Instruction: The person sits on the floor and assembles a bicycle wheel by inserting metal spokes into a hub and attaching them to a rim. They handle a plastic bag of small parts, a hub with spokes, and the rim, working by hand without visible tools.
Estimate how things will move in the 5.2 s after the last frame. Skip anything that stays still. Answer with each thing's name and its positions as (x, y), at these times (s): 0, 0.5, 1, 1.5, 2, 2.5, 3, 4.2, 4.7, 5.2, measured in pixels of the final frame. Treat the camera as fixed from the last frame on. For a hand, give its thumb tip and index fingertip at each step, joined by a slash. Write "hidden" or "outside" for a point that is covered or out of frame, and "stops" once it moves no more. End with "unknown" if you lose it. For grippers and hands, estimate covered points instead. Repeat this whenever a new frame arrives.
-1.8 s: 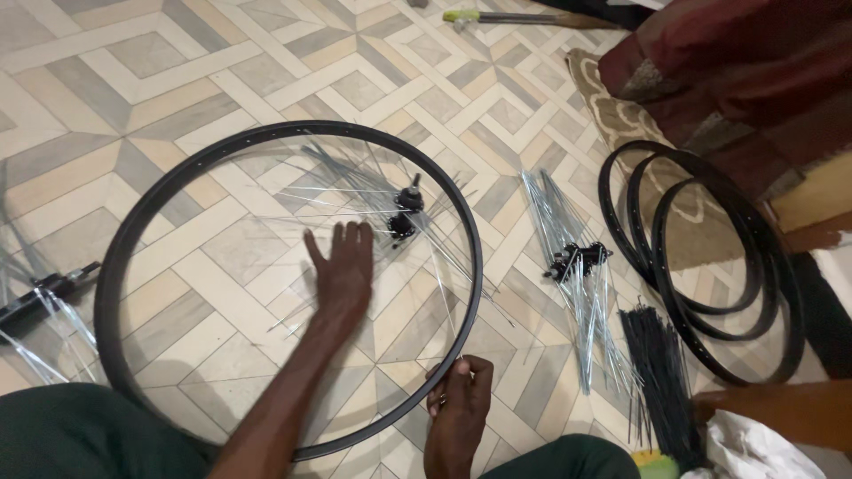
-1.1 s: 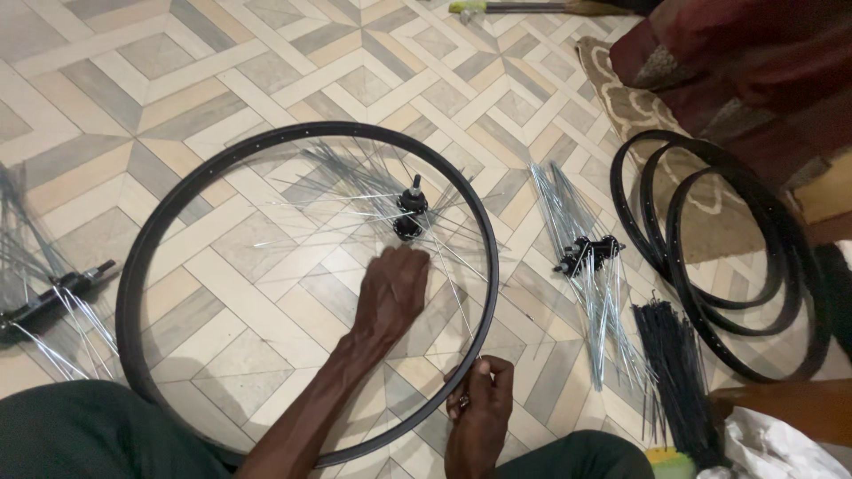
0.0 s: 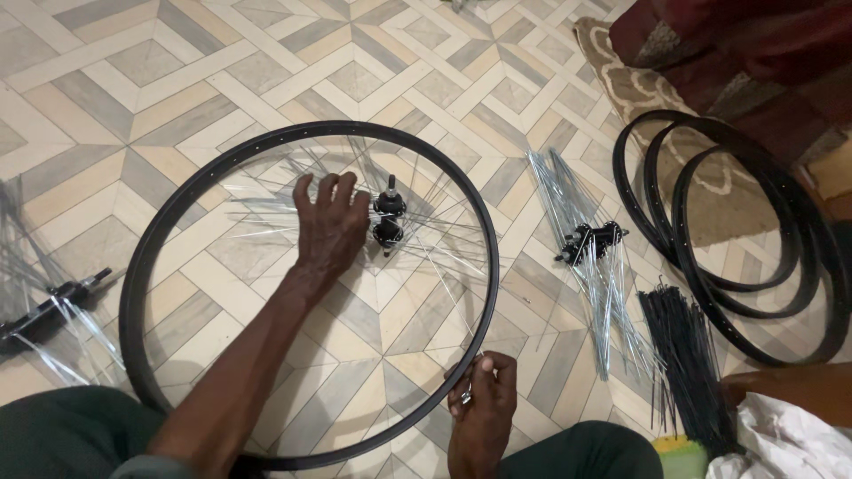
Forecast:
black bicycle rim: (309, 293) (309, 295) (312, 293) (328, 290) (342, 284) (341, 287) (337, 286) (313, 288) (309, 291) (300, 289)
black hub with silver spokes: (389, 218) (381, 224) (380, 223) (358, 234) (370, 220) (373, 220) (366, 226) (356, 234) stops
left hand: (360, 209)/(364, 203) (331, 229)/(337, 224) (358, 246)/(372, 259) (372, 258)/(383, 264) (367, 264)/(375, 264) (365, 268)/(373, 268) (419, 294)/(419, 285) (467, 319)/(469, 341) (470, 323)/(470, 345) (460, 317)/(461, 336)
right hand: (490, 357)/(476, 364) (495, 360)/(477, 364) (483, 357)/(472, 351) (496, 299)/(501, 292) (498, 305)/(514, 287) (494, 310)/(511, 291) (491, 312)/(502, 297) (492, 359)/(488, 355) (488, 354)/(486, 351) (504, 354)/(501, 346)

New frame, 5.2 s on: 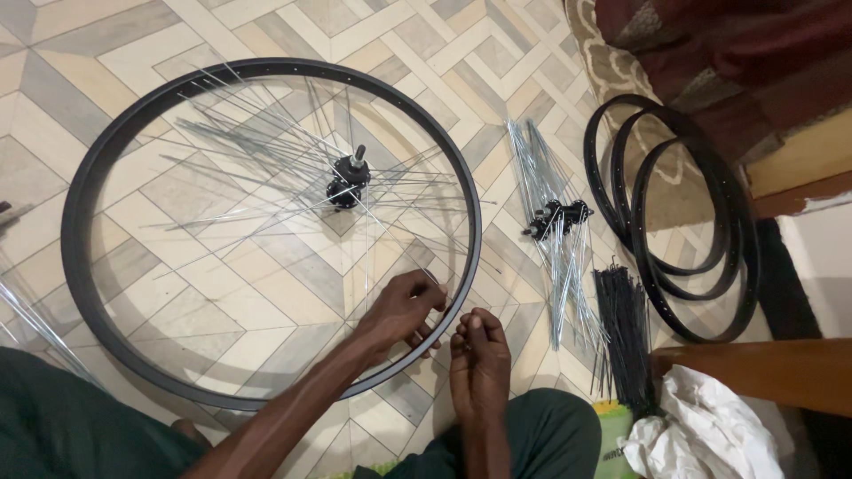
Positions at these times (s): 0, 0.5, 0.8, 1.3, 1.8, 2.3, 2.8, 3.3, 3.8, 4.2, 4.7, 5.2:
black bicycle rim: (272, 234) (272, 235) (275, 236) (268, 237) (265, 239) (266, 247) (270, 252) (270, 257) (270, 259) (272, 255) (276, 257) (269, 253)
handful of small spoke nipples: hidden hidden hidden (461, 339) (458, 339) hidden hidden hidden hidden (479, 342) (479, 340) (474, 328)
left hand: (444, 281)/(440, 300) (439, 272)/(444, 295) (440, 273)/(445, 296) (431, 269)/(436, 296) (426, 268)/(433, 294) (428, 264)/(424, 283) (421, 257)/(427, 276) (423, 257)/(427, 275) (426, 261)/(429, 280) (428, 270)/(430, 284) (430, 270)/(434, 284) (437, 271)/(435, 287)
right hand: (478, 321)/(475, 313) (477, 321)/(472, 314) (475, 322)/(471, 315) (478, 320)/(474, 316) (473, 310)/(460, 306) (475, 314)/(465, 300) (483, 309)/(474, 299) (501, 315)/(490, 309) (494, 309)/(483, 317) (498, 307)/(488, 311) (494, 308)/(479, 315) (490, 307)/(478, 307)

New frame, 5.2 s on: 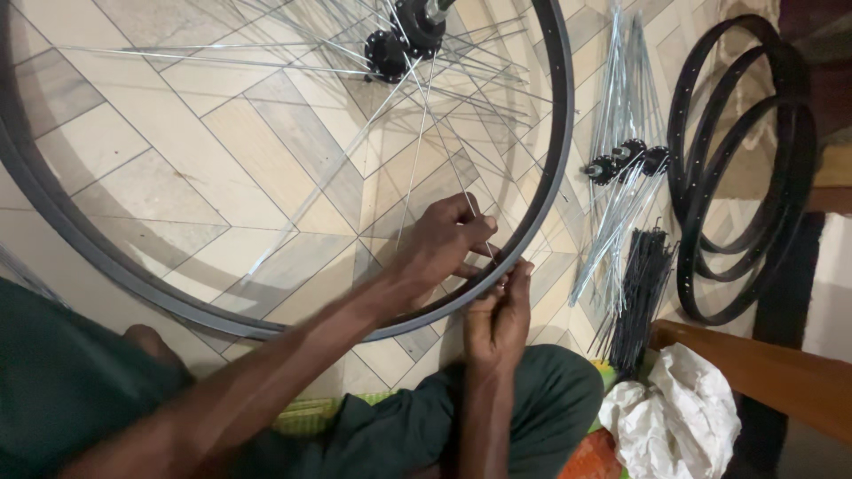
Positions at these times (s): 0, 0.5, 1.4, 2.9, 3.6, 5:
black bicycle rim: (277, 122) (270, 119) (296, 101) (295, 95) (291, 89) (285, 87)
black hub with silver spokes: (403, 40) (409, 41) (425, 56) stops
handful of small spoke nipples: (501, 286) (498, 282) (487, 295) (486, 300) (485, 304) (549, 241)
left hand: (492, 217)/(482, 235) (493, 223)/(481, 240) (499, 236)/(482, 248) (501, 234)/(485, 249) (502, 235)/(487, 248) (505, 222)/(486, 250)
right hand: (528, 269)/(513, 265) (522, 267)/(515, 259) (507, 282)/(500, 272) (513, 271)/(506, 262) (520, 272)/(498, 264) (560, 214)/(551, 212)

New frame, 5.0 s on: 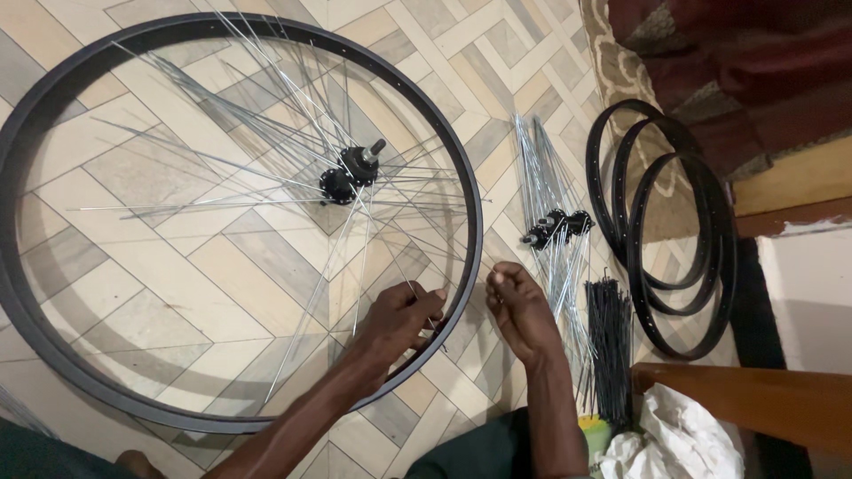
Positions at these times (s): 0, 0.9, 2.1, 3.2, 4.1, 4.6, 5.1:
black bicycle rim: (240, 224) (238, 221) (248, 215) (245, 215) (251, 217) (276, 221) (249, 242)
black hub with silver spokes: (349, 174) (344, 174) (351, 171) (344, 173) (343, 168) (356, 174) (336, 158)
handful of small spoke nipples: (497, 297) (494, 295) (499, 227) (498, 275) (440, 367) (479, 343) (485, 349)
left hand: (444, 291)/(436, 318) (441, 291)/(437, 314) (445, 286)/(435, 317) (432, 277)/(434, 302) (392, 283)/(388, 265) (423, 322)/(418, 333) (433, 281)/(425, 293)
right hand: (499, 272)/(493, 271) (503, 268)/(490, 274) (505, 187)/(487, 206) (514, 244)/(497, 253) (463, 328)/(439, 333) (501, 298)/(477, 305) (497, 334)/(490, 319)

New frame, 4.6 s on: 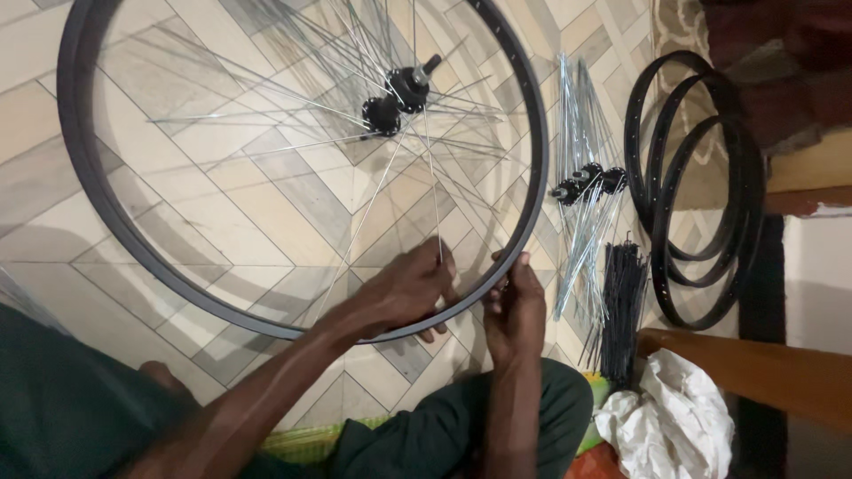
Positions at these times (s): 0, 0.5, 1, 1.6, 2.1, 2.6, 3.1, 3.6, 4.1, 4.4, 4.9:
black bicycle rim: (304, 144) (272, 163) (269, 168) (273, 163) (262, 156) (270, 131) (266, 128) (277, 128) (289, 122) (294, 123) (323, 131)
black hub with silver spokes: (395, 101) (377, 79) (381, 85) (380, 80) (388, 93) (399, 82) (391, 80) (398, 83) (398, 82) (407, 83) (417, 80)
handful of small spoke nipples: (498, 298) (500, 305) (479, 310) hidden hidden hidden (467, 297) (466, 299) (473, 293) (472, 298) (425, 325)
left hand: (447, 269)/(440, 279) (464, 228)/(453, 239) (473, 230)/(454, 236) (472, 226)/(453, 233) (469, 230)/(455, 248) (478, 239)/(463, 234) (480, 237)/(457, 235) (479, 224)/(459, 234) (478, 210)/(460, 225) (482, 215)/(464, 227) (489, 221)/(475, 226)
right hand: (527, 255)/(501, 260) (515, 292)/(509, 277) (493, 289)/(490, 282) (485, 284)/(479, 279) (485, 299)/(482, 291) (477, 294)/(475, 283) (485, 279)/(481, 272) (492, 267)/(478, 264) (499, 268)/(483, 261) (489, 271)/(483, 262) (443, 285)/(427, 277)

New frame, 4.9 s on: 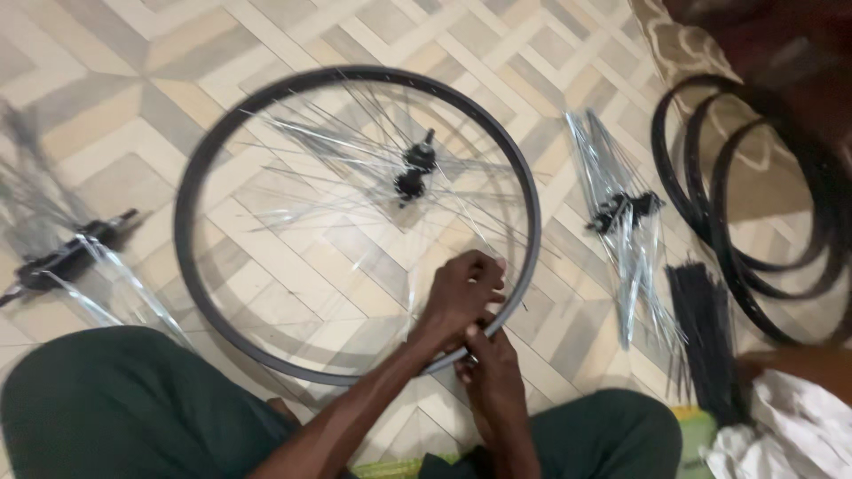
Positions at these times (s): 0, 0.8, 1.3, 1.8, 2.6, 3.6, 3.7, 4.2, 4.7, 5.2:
black bicycle rim: (357, 225) (372, 230) (377, 244) (370, 247) (365, 249) (376, 240) (372, 238) (373, 237) (361, 235) (352, 231)
black hub with silver spokes: (414, 172) (396, 171) (419, 166) (415, 171) (407, 172) (419, 166) (416, 164) (417, 173) (408, 183) (403, 179)
left hand: (499, 259)/(493, 268) (436, 240)/(413, 222) (465, 215)/(453, 206) (372, 228)/(376, 218) (370, 195)/(368, 172) (370, 189)/(373, 183) (391, 199)/(392, 200) (486, 257)/(478, 264) (508, 275)/(509, 290) (502, 274)/(496, 280)
right hand: (475, 323)/(465, 320) (490, 323)/(489, 310) (498, 322)/(497, 308) (496, 326)/(494, 310) (507, 324)/(500, 309) (512, 322)/(504, 307) (513, 321)/(505, 306) (544, 295)/(508, 301) (559, 283)/(508, 293) (552, 327)/(549, 312)

